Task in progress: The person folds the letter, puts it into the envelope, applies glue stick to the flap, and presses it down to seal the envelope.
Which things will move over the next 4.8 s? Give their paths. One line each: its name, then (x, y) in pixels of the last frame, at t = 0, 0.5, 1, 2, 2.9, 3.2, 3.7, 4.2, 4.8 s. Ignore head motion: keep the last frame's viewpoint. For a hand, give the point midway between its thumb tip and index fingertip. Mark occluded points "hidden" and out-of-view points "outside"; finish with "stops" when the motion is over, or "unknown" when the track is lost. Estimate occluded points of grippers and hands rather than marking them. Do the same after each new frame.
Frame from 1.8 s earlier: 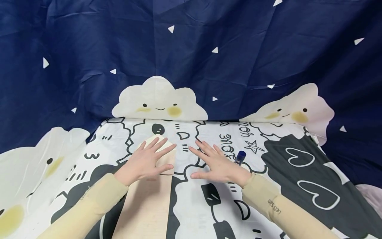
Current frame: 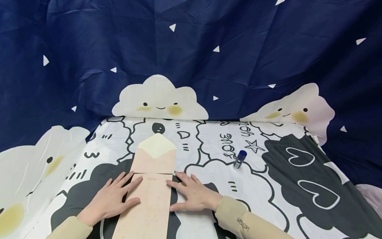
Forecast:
peach and cream letter paper: (146, 206) (146, 206) (146, 206) (146, 207) (161, 195) (170, 192) (184, 181) (193, 169) (197, 160)

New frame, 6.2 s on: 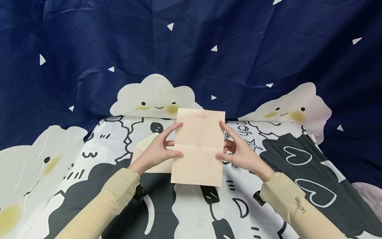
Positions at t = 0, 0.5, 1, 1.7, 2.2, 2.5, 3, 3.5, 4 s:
peach and cream letter paper: (199, 146) (199, 141) (199, 145) (197, 164) (199, 160) (198, 158) (198, 156) (200, 173) (200, 162)
left hand: (188, 139) (185, 136) (186, 140) (183, 149) (184, 147) (188, 150) (186, 147) (194, 152) (192, 151)
right hand: (222, 139) (225, 135) (220, 141) (221, 150) (220, 150) (219, 150) (219, 151) (210, 164) (212, 156)

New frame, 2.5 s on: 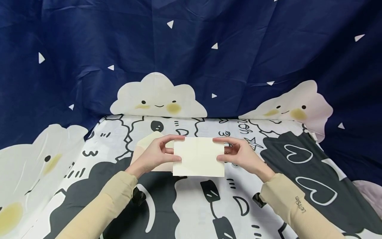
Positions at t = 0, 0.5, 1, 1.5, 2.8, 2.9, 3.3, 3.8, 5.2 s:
peach and cream letter paper: (199, 157) (198, 155) (200, 171) (201, 161) (198, 148) (198, 148) (197, 147) (197, 146) (198, 152)
left hand: (188, 148) (187, 145) (194, 151) (193, 150) (192, 144) (192, 144) (191, 143) (188, 138) (189, 147)
right hand: (219, 149) (219, 149) (211, 162) (212, 155) (212, 148) (212, 148) (212, 146) (214, 143) (217, 144)

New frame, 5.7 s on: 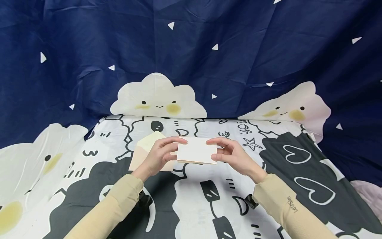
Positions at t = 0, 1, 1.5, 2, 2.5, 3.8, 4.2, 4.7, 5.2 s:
peach and cream letter paper: (197, 151) (200, 160) (204, 161) (204, 161) (202, 159) (196, 157) (194, 154) stops
left hand: (188, 145) (196, 153) (198, 145) (197, 146) (196, 145) (189, 142) (187, 140) stops
right hand: (213, 150) (209, 152) (204, 151) (198, 147) (196, 147) (202, 147) (204, 145) (207, 144) (211, 143)

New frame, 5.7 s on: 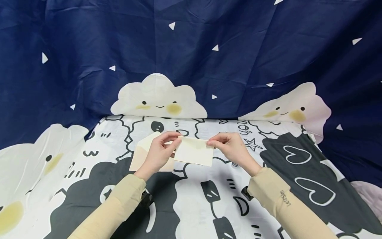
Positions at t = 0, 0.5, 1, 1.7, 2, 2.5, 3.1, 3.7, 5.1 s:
peach and cream letter paper: (194, 151) (194, 151) (196, 150) (198, 157) (200, 161) (208, 152) (217, 146) (219, 149) (221, 151)
peach envelope with cream flap: (150, 155) (150, 155) (150, 155) (150, 155) (150, 155) (150, 155) (150, 155) (157, 155) (159, 151)
left hand: (186, 138) (187, 137) (188, 137) (197, 138) (201, 141) (183, 133) (151, 147) (145, 162) (149, 155)
right hand: (212, 144) (212, 142) (213, 142) (204, 151) (204, 156) (214, 148) (225, 143) (226, 145) (228, 147)

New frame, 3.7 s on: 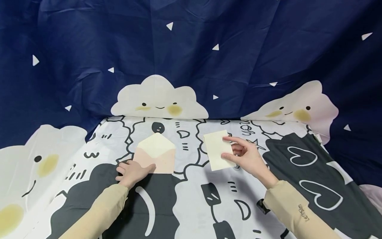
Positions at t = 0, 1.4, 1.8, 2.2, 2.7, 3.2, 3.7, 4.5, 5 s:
peach and cream letter paper: (220, 151) (221, 153) (221, 153) (222, 153) (223, 153) (222, 149) (214, 140) (214, 129) (214, 127)
peach envelope with cream flap: (155, 157) (157, 153) (159, 149) (161, 146) (163, 141) (174, 137) (181, 138) stops
left hand: (145, 164) (149, 157) (151, 150) (155, 145) (161, 142) (167, 138) (175, 135) (182, 136) (182, 135)
right hand: (227, 147) (228, 149) (228, 150) (229, 150) (230, 150) (229, 146) (223, 138) (223, 128) (223, 128)

